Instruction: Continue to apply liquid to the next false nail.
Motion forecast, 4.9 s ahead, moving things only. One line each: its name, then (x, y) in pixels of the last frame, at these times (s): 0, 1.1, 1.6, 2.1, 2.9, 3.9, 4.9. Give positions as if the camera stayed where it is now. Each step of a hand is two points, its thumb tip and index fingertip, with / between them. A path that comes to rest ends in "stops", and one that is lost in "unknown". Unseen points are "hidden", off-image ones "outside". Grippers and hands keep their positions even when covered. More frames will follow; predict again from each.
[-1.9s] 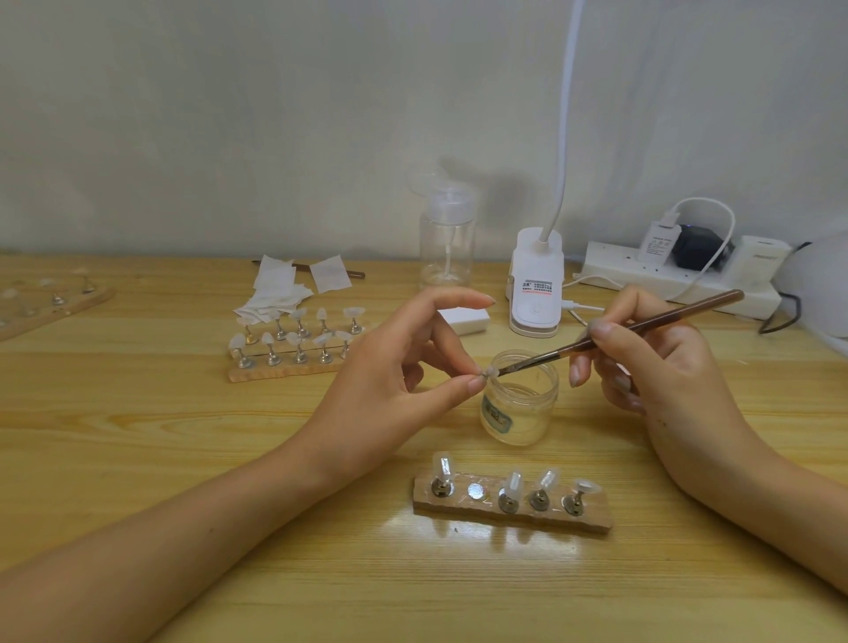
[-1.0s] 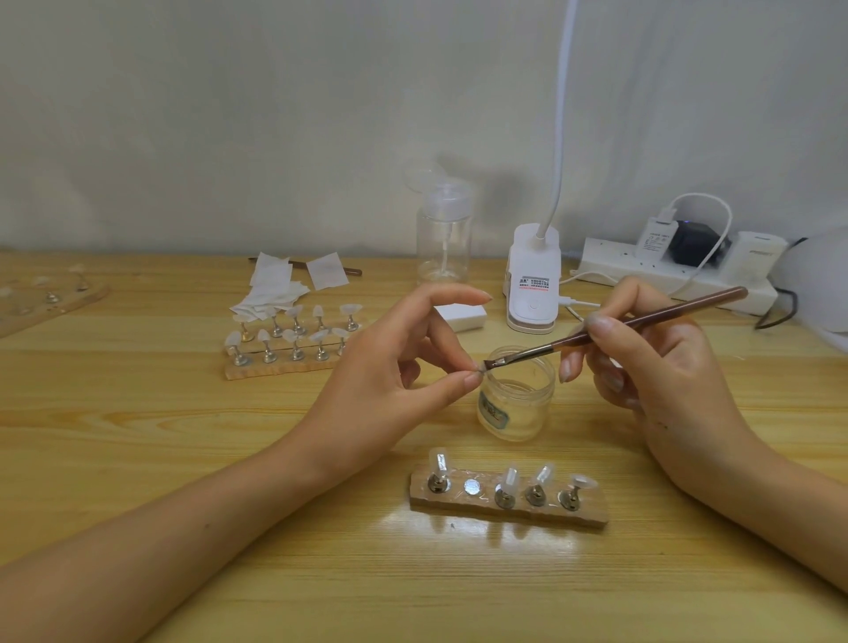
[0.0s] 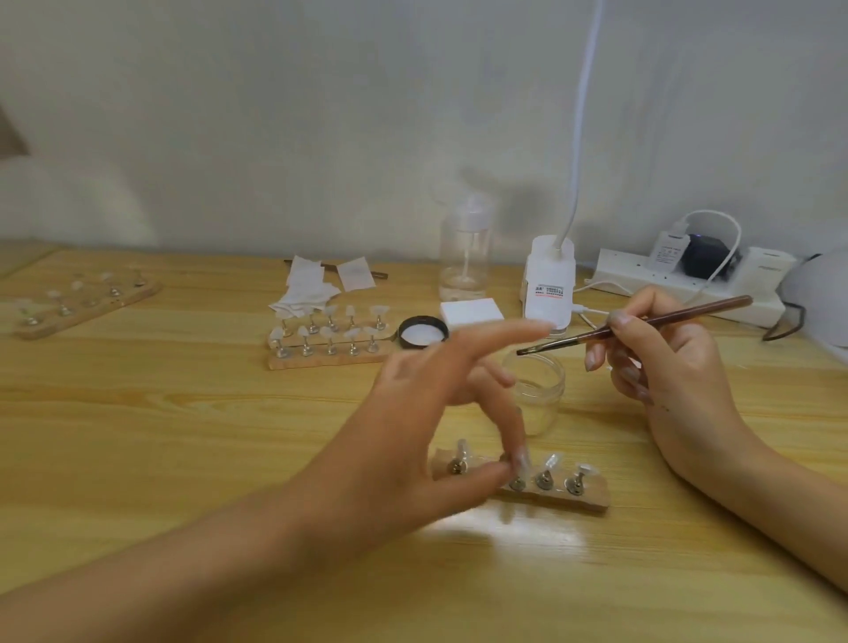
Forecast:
false nail on metal peg: (518, 463) (472, 470) stops
false nail on metal peg: (518, 483) (518, 483) (518, 483) (518, 483) (518, 483) (506, 483) (490, 371)
rounded wooden holder with false nails: (89, 309) (89, 309) hidden hidden (342, 388) stops

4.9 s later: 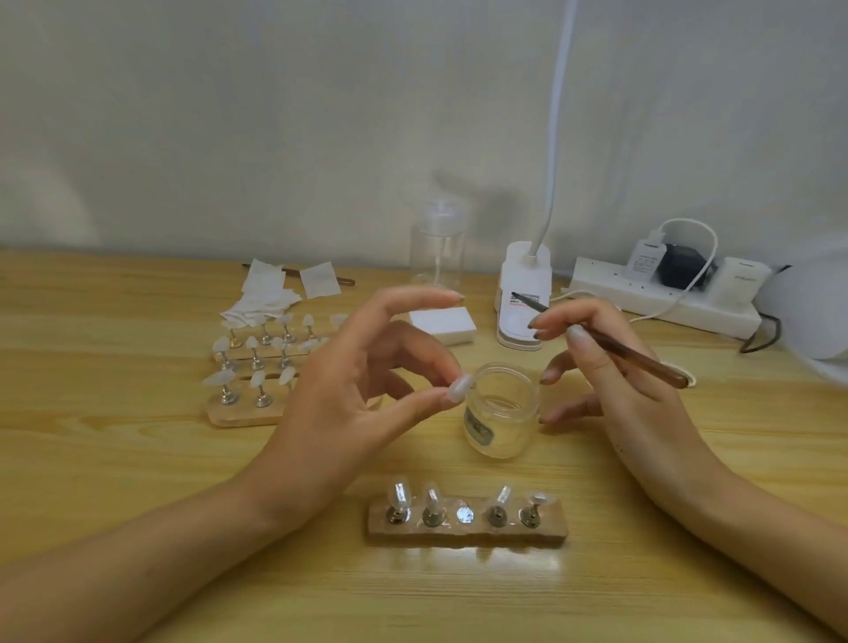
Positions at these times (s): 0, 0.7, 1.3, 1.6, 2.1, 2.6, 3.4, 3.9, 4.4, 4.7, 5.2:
brown-handled nail brush: (603, 341) (639, 317) (581, 350) (574, 349) (586, 347) (574, 345) (576, 352) (573, 350) (579, 346) (576, 347) (586, 345)
false nail on metal peg: (457, 388) (446, 369) (453, 376) (454, 385) (457, 384) (459, 384) stops
left hand: (473, 377)/(460, 289) (458, 364)/(441, 275) (459, 373)/(443, 281) (460, 385)/(451, 297) (454, 389)/(455, 316) (457, 390)/(455, 318) (451, 383)/(461, 325) (456, 387)/(469, 324) (457, 384)/(467, 322) (454, 384)/(461, 322) (454, 388)/(461, 324)
right hand: (572, 329)/(537, 328) (619, 307)/(612, 322) (541, 355)/(545, 371) (537, 355)/(537, 369) (570, 340)/(571, 344) (572, 332)/(580, 352) (560, 329)/(583, 355) (565, 331)/(583, 355) (571, 329)/(591, 354) (575, 331)/(584, 356) (577, 327)/(586, 352)

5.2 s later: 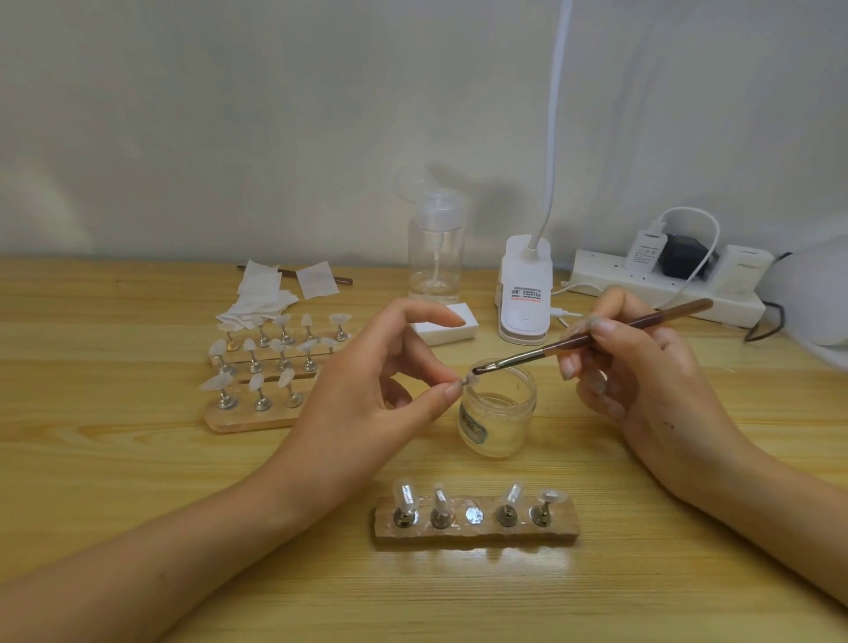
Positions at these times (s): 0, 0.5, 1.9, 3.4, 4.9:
brown-handled nail brush: (592, 337) (597, 340) (593, 343) (614, 335) (607, 342)
left hand: (458, 385)/(463, 320) (468, 398)/(459, 319) (477, 405)/(463, 320) (478, 406)/(465, 320) (464, 386)/(461, 296)

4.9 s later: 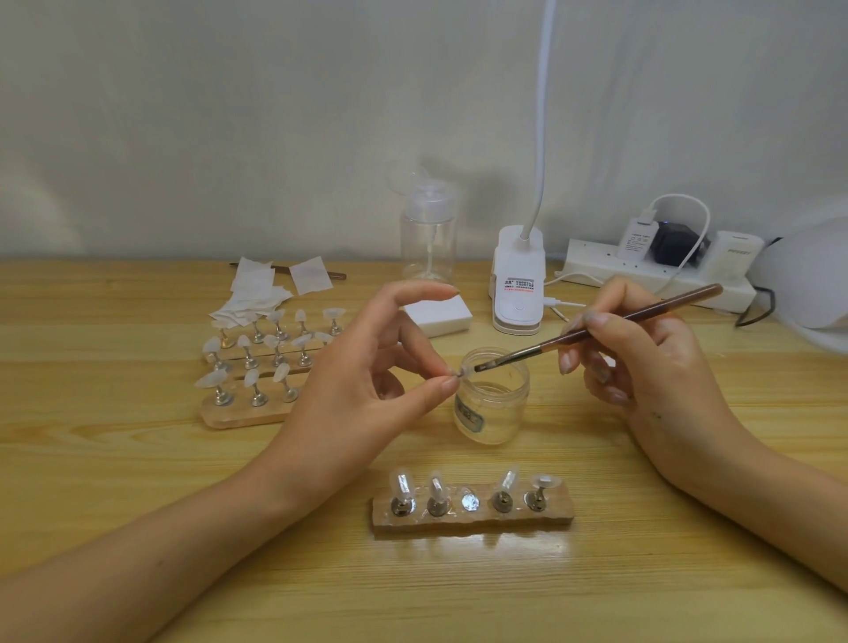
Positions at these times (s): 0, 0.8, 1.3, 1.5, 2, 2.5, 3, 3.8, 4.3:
brown-handled nail brush: (598, 329) (581, 330) stops
left hand: (458, 377)/(453, 287) (456, 373)/(457, 295) (456, 377)/(460, 303) (455, 376)/(462, 304) (456, 377)/(463, 308) (456, 378)/(463, 301) (458, 378)/(461, 304) (463, 386)/(460, 302) (467, 392)/(460, 305)
right hand: (586, 313)/(585, 335) (577, 310)/(583, 334) (580, 308)/(593, 334) (561, 309)/(581, 336) (572, 308)/(585, 333) (574, 306)/(588, 333) (571, 313)/(585, 336) (565, 313)/(577, 335) (576, 311)/(577, 334)

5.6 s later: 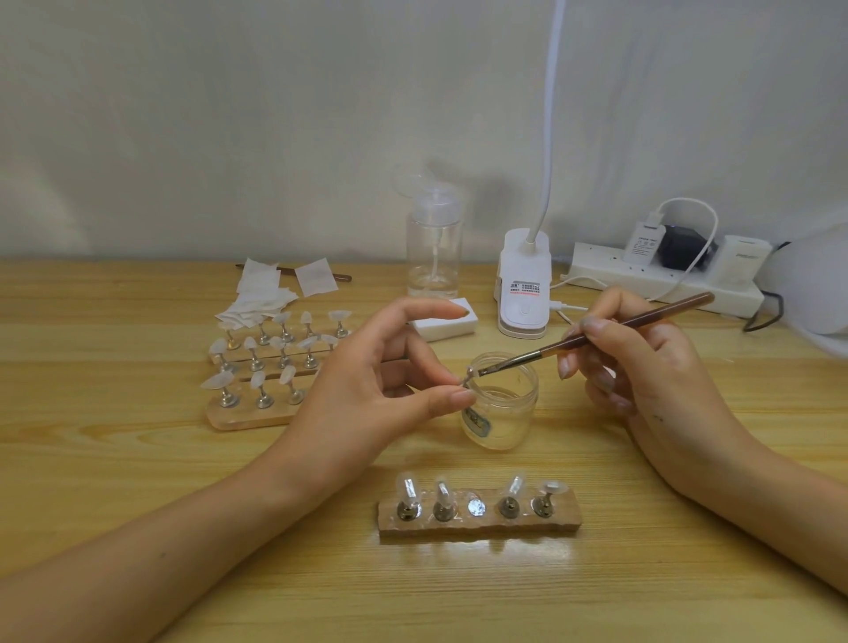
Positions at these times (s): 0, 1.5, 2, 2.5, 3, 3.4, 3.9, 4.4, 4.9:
left hand: (478, 400)/(469, 310) (475, 398)/(467, 311) (474, 397)/(470, 313) (465, 380)/(472, 310) stops

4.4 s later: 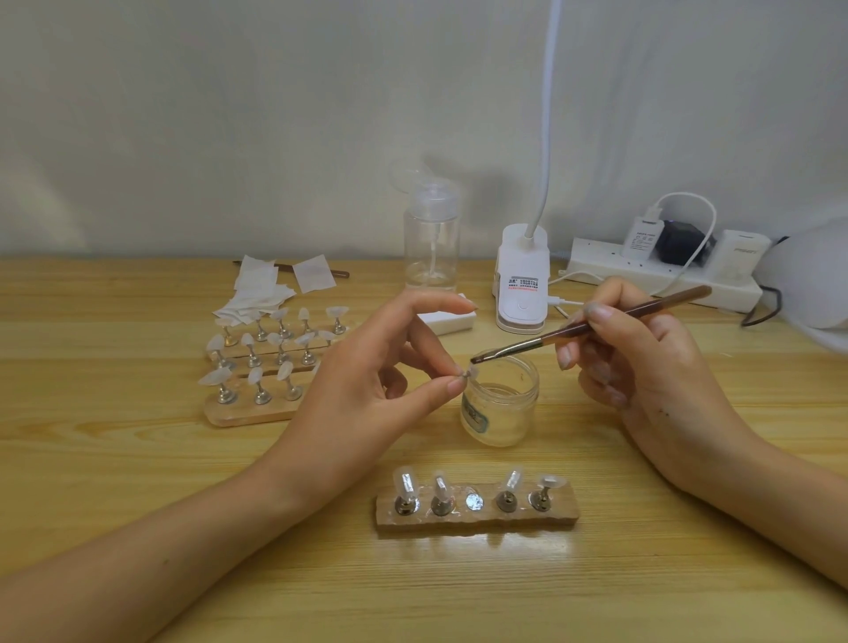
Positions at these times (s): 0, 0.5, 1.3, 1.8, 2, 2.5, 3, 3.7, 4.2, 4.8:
brown-handled nail brush: (591, 325) (586, 335) (598, 324) (595, 329) (593, 331) (599, 329) (616, 321) (604, 331) stops
left hand: (464, 375)/(471, 303) (465, 372)/(470, 302) (464, 375)/(471, 303) (462, 378)/(469, 304) (463, 379)/(468, 303) (473, 387)/(470, 303) stops
right hand: (578, 303)/(596, 332) (567, 312)/(594, 342) (580, 303)/(592, 331) (577, 307)/(589, 334) (581, 313)/(584, 335) (585, 312)/(583, 334) (600, 305)/(600, 329) (591, 315)/(592, 335) (594, 310)/(595, 335) (589, 307)/(597, 332)

